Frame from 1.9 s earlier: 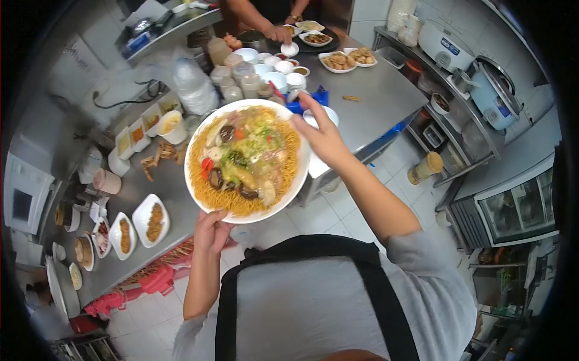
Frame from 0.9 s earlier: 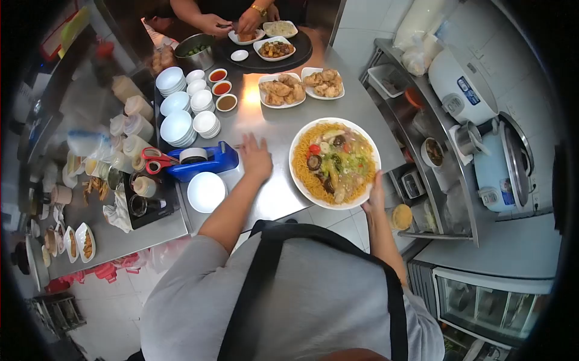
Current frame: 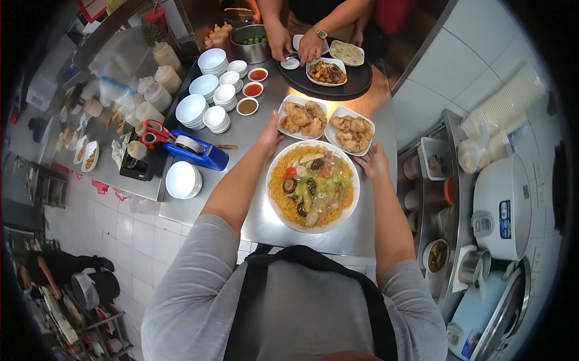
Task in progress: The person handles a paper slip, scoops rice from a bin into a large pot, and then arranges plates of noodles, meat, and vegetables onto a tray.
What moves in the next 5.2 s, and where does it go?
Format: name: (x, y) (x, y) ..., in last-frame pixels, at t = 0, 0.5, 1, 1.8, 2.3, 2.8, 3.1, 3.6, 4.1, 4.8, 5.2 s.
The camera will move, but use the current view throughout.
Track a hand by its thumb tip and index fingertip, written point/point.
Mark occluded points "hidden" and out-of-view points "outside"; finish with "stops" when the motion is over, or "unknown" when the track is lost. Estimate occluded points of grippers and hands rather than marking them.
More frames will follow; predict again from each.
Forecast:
square dish of meat and onions: (75, 139) (75, 139) (75, 139) (75, 139) (75, 139) (78, 139) (71, 149) (77, 174) (103, 183) (203, 233) (236, 199)
white dish with sliced fried pieces: (90, 156) (90, 156) (90, 156) (90, 156) (95, 148) (99, 138) stops
left hand: (274, 111)/(281, 118) (257, 196)/(264, 189) (179, 235)/(192, 229) (74, 193)/(77, 190) (77, 157)/(79, 154) (73, 147)/(75, 146) (67, 158)/(69, 157) (71, 186)/(74, 181) (92, 194)/(97, 190) (165, 208)/(167, 196) (174, 199)/(173, 194)
right hand: (380, 143)/(366, 142) (365, 206)/(357, 196) (289, 170)/(317, 146) (89, 169)/(97, 160) (96, 151)/(102, 144) (96, 163)/(99, 159) (95, 164)/(97, 160) (91, 188)/(95, 192) (106, 200)/(116, 187) (203, 263)/(215, 249) (241, 226)/(249, 212)

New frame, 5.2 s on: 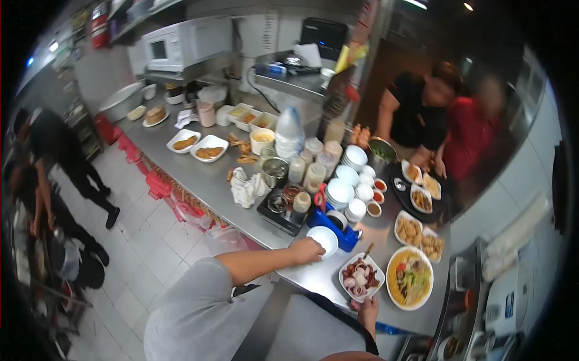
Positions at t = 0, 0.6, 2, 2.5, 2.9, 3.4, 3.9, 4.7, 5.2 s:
white dish with long fried roll: (184, 142) (184, 142) (184, 142) (183, 143) (171, 153) (212, 182) (314, 281) (364, 252) (374, 266)
white dish with sliced fried pieces: (209, 150) (209, 150) (209, 150) (209, 150) (208, 148) (294, 219) (415, 335) (441, 297) (437, 297)
left hand: (318, 261)/(317, 256) (307, 260)/(308, 257) (136, 131)/(138, 132) (171, 148)/(170, 146) (157, 162)/(157, 156) (191, 179)/(198, 169) (292, 281)/(298, 267) (352, 262)/(348, 247) (364, 285)/(357, 271)
right hand: (366, 297)/(370, 289) (312, 260)/(314, 255) (313, 259)/(318, 253) (210, 172)/(212, 171) (213, 158)/(217, 156) (304, 250)/(311, 240) (408, 353)/(417, 346) (444, 309)/(444, 304) (443, 261)/(440, 256)

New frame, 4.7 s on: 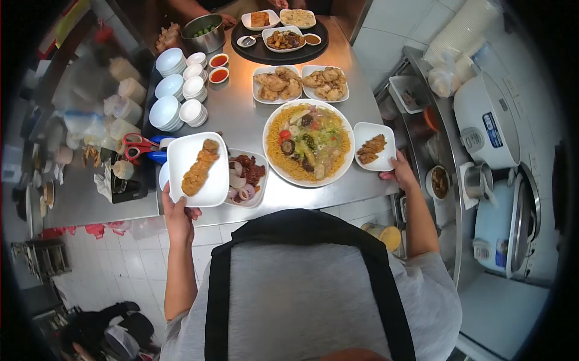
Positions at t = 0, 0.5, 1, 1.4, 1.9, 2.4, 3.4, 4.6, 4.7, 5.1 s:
large round plate of noodles: (308, 143) (308, 143) (308, 143) (308, 143) (308, 143) (308, 143) (308, 143) (305, 116) (305, 105) (300, 82)
white dish with long fried roll: (198, 169) (217, 181) (208, 161) (209, 131) (243, 95) (244, 102) (243, 82) stops
white dish of fried chicken: (277, 84) (277, 84) (277, 84) (276, 79) (275, 63) (275, 63) (271, 56) (263, 41) stops
white dish of fried chicken: (325, 84) (325, 84) (321, 71) (321, 73) (321, 73) (321, 70) (312, 48) (306, 37) stops
left hand: (183, 197)/(175, 181) (208, 217)/(193, 204) (197, 197)/(184, 186) (196, 163)/(183, 152) (233, 119)/(218, 110) (242, 124)/(227, 122) (257, 63)/(253, 73) (270, 140)/(287, 144) (270, 127)/(286, 130) (271, 100)/(281, 100)
right hand: (392, 158)/(390, 151) (353, 97)/(348, 91) (331, 83)/(328, 81) (262, 97)/(260, 96) (347, 69)/(346, 68) (341, 79)/(335, 79) (329, 58)/(332, 56) (325, 83)/(320, 88) (326, 75)/(321, 80) (321, 57)/(319, 59)

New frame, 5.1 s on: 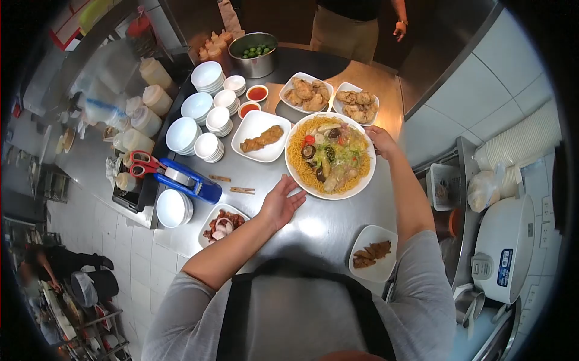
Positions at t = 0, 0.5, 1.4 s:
large round plate of noodles: (330, 155) (330, 142) (330, 142)
white dish with long fried roll: (261, 137) (260, 139) (299, 267)
white dish with sliced fried pieces: (373, 254) (373, 254) (359, 260)
left hand: (285, 175)/(298, 176) (263, 156)/(264, 152) (271, 258)/(270, 242)
right hand: (365, 130)/(363, 132) (397, 172)/(393, 172) (375, 280)/(383, 265)

